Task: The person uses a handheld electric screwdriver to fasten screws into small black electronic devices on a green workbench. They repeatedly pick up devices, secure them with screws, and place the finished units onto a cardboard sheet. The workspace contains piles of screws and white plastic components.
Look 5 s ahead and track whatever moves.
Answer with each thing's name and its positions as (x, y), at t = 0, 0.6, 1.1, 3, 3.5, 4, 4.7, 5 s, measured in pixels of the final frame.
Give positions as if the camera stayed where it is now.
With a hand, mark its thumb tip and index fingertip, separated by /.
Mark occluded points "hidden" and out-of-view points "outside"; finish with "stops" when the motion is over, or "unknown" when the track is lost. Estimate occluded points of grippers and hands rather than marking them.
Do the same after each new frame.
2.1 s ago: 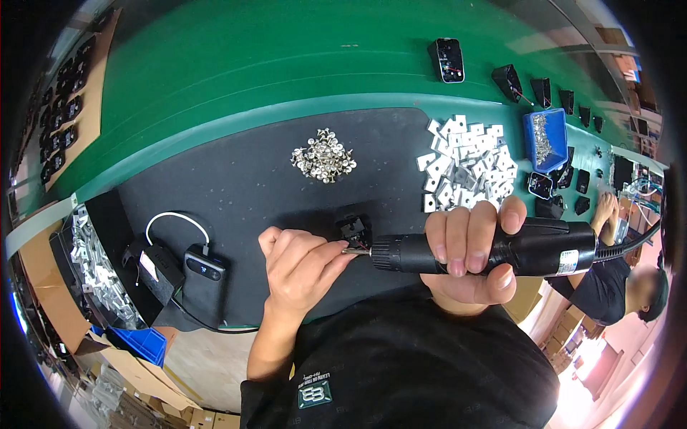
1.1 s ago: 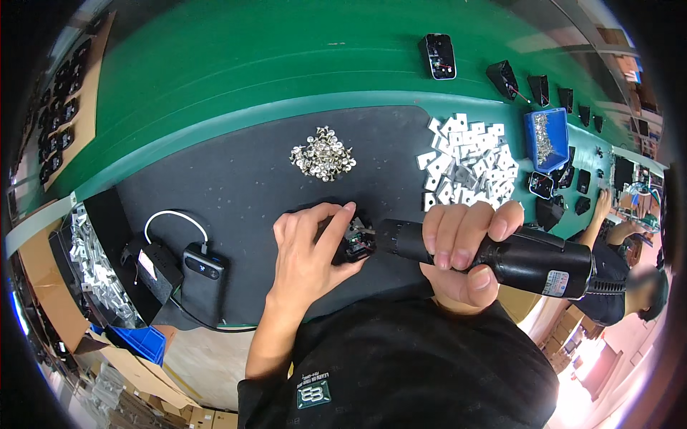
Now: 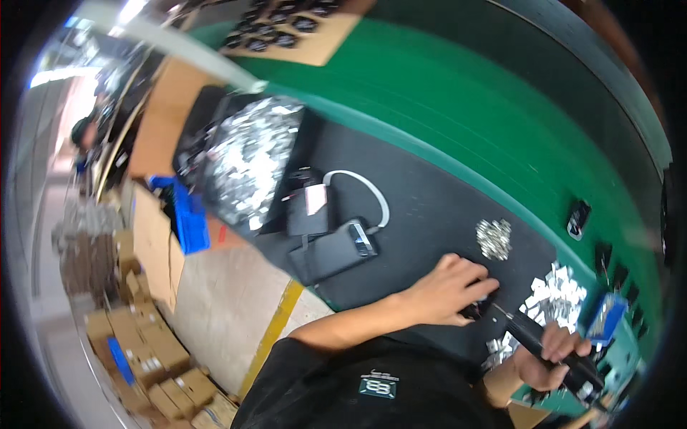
black electric screwdriver: (551, 351) (547, 342) (544, 341) (557, 305) (542, 333) (487, 363) (467, 363) (490, 319)
black device housing: (478, 304) (551, 256) (542, 262) stops
large brown cardboard sheet: hidden hidden hidden (114, 290) (76, 320) outside (414, 211) (429, 103)
left hand: (469, 319)/(497, 282) (539, 274)/(556, 238) (364, 277)/(361, 252) (101, 323)/(94, 319) outside outside (497, 270)/(525, 264) (487, 230)/(503, 213)
right hand: (562, 371)/(581, 348) (546, 335)/(563, 319) (547, 337)/(566, 319) (554, 290)/(569, 277) (539, 319)/(560, 308) (458, 361)/(484, 330) (514, 328)/(442, 331) (485, 306)/(456, 278)

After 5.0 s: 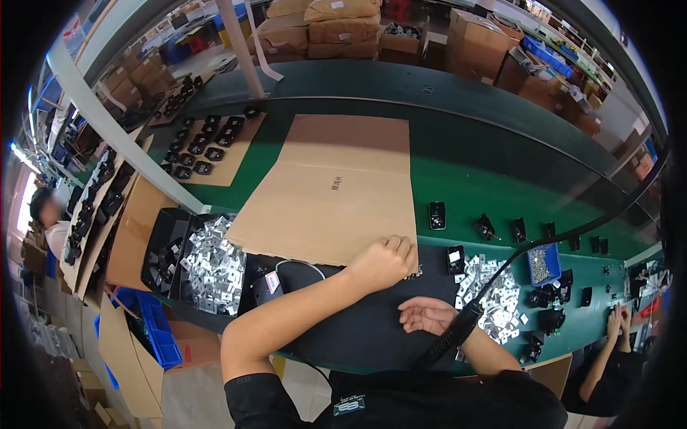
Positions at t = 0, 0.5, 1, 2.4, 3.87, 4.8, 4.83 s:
black electric screwdriver: (451, 336) (451, 336) (451, 336) (451, 336) (473, 358) (488, 302) (487, 302)
large brown cardboard sheet: (335, 191) (351, 181) (355, 168) (322, 181) (342, 189) stops
left hand: (403, 260)/(408, 244) (411, 267)/(419, 244) (261, 214)/(259, 207) (231, 221)/(229, 222) (434, 270)/(431, 261) (463, 286)/(470, 254) (463, 285)/(470, 254)
right hand: (430, 309)/(400, 306) (423, 233)/(405, 236) (420, 198)/(412, 189) (378, 212)/(373, 208) (491, 328)/(454, 341) (481, 330)/(492, 292) (481, 331)/(492, 292)

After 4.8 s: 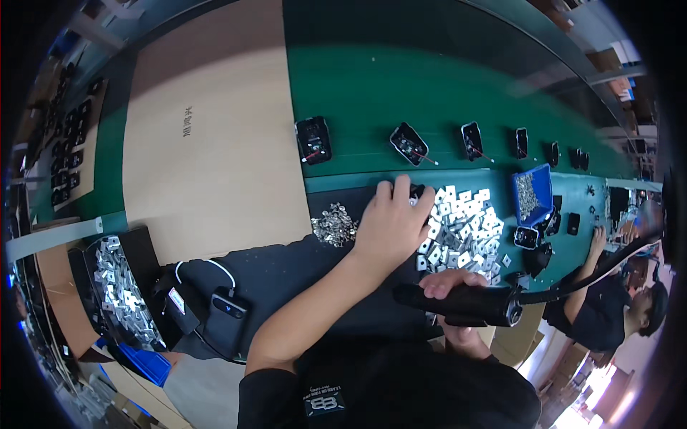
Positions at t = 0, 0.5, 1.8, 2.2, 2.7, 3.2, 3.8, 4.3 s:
black electric screwdriver: (459, 302) (464, 294) (466, 310) (462, 304) (466, 297) (467, 275) (464, 230) (497, 278)
black device housing: (414, 196) (228, 32) (207, 44) stops
black device housing: (313, 140) (313, 140) (313, 140) (313, 140) (304, 134) (348, 292) (352, 289) (368, 295)
small silver metal plate: hidden hidden hidden (310, 148) (295, 133) (327, 208) (363, 287) (363, 287)
left hand: (423, 234)/(430, 191) (236, 52)/(229, 12) (415, 242)/(415, 225) (326, 148)/(320, 139) (299, 131)/(294, 110) (346, 290)/(345, 271) (348, 289)/(344, 269) (374, 277)/(375, 268)
right hand: (449, 339)/(467, 276) (447, 334)/(452, 297) (429, 335)/(445, 296) (428, 329)/(445, 288) (436, 326)/(449, 285) (458, 294)/(465, 259) (461, 227)/(489, 183) (525, 294)/(543, 237)

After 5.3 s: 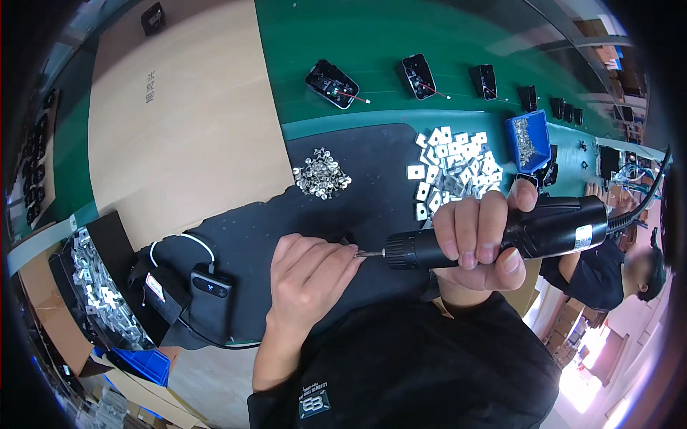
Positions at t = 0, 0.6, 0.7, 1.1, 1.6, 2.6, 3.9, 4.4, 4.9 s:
black electric screwdriver: (496, 238) (475, 268) (473, 272) (468, 273) (488, 254) (557, 206) (529, 163) (559, 233) (524, 263)
black device housing: (343, 240) (347, 255) (348, 255) (347, 255) (352, 252) (151, 133) stops
black device housing: (332, 84) (332, 84) (332, 84) (332, 84) (332, 84) (332, 84) (354, 249) (347, 247) (336, 243)
small silver metal plate: hidden hidden hidden hidden hidden (416, 179) (355, 245) hidden hidden
left hand: (353, 258)/(349, 248) (357, 273)/(339, 224) (358, 269)/(343, 223) (360, 269)/(350, 223) (362, 263)/(356, 217) (401, 182)/(404, 167) (350, 248)/(348, 224) (379, 236)/(383, 220) (307, 293)/(332, 280)
right hand: (521, 269)/(530, 190) (438, 291)/(476, 246) (435, 294)/(475, 251) (422, 293)/(463, 261) (447, 279)/(476, 243) (580, 224)/(591, 183) (532, 164)/(546, 116) (563, 250)/(578, 176) (566, 291)/(584, 198)

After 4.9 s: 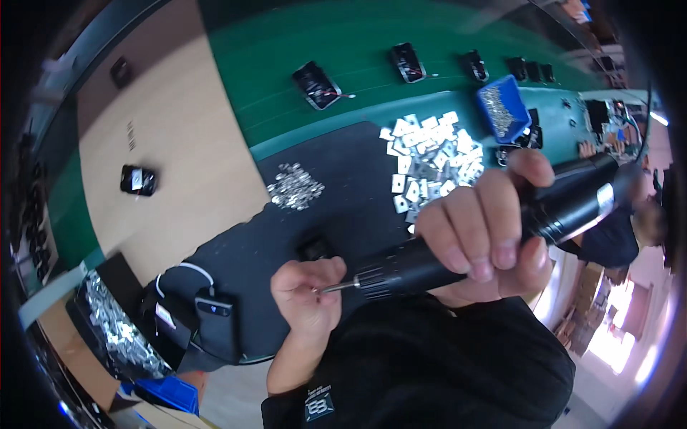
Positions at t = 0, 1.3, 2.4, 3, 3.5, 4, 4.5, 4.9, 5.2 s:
black electric screwdriver: (488, 238) (408, 262) (454, 158) (423, 114) (514, 159) (552, 189) (549, 182) (512, 168) (483, 167)
black device housing: (313, 250) (323, 258) (268, 220) (137, 185) stops
black device housing: (317, 86) (317, 86) (317, 86) (286, 99) (328, 227) (337, 245) (337, 245) (339, 254) (334, 252)
small silver metal plate: hidden (327, 258) (262, 216) (137, 182) stops
small silver metal plate: hidden hidden hidden hidden hidden hidden (416, 203) (354, 262) (331, 248)
left hand: (290, 300)/(319, 286) (336, 276)/(306, 231) (276, 245)/(236, 196) (289, 114)/(272, 62) (332, 245)/(331, 179) (405, 205)/(395, 190) (413, 228)/(410, 222) (349, 273)/(339, 269) (332, 256)/(322, 245)
right hand: (549, 261)/(547, 149) (377, 289)/(402, 232) (457, 155)/(474, 89) (396, 113)/(420, 67) (535, 163)/(538, 114) (577, 206)/(587, 154) (590, 194)/(596, 144) (547, 165)/(545, 111) (510, 164)/(507, 99)

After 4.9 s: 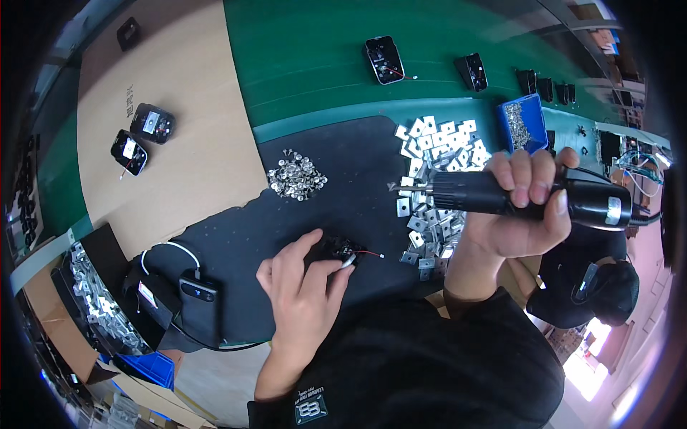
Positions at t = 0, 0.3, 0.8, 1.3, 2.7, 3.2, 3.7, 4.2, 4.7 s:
black electric screwdriver: (530, 197) (505, 193) (501, 201) (512, 203) (511, 275) (449, 259) (429, 284) (426, 251) (417, 294)
small silver metal plate: (349, 261) (327, 243) (326, 241) (326, 241) (326, 241) (326, 241) (326, 241) (326, 241) hidden
left hand: (341, 271)/(332, 266) (326, 251)/(318, 239) (340, 240)/(321, 210) (332, 222)/(330, 205) (352, 298)/(298, 237) (340, 265)/(324, 217) (343, 265)/(331, 214) stops
right hand: (566, 203)/(574, 148) (534, 197)/(543, 129) (534, 216)/(542, 134) (548, 226)/(556, 141) (526, 324)/(572, 238) (395, 287)/(431, 230) (364, 292)/(395, 269) (412, 296)/(418, 200) (478, 319)/(434, 331)

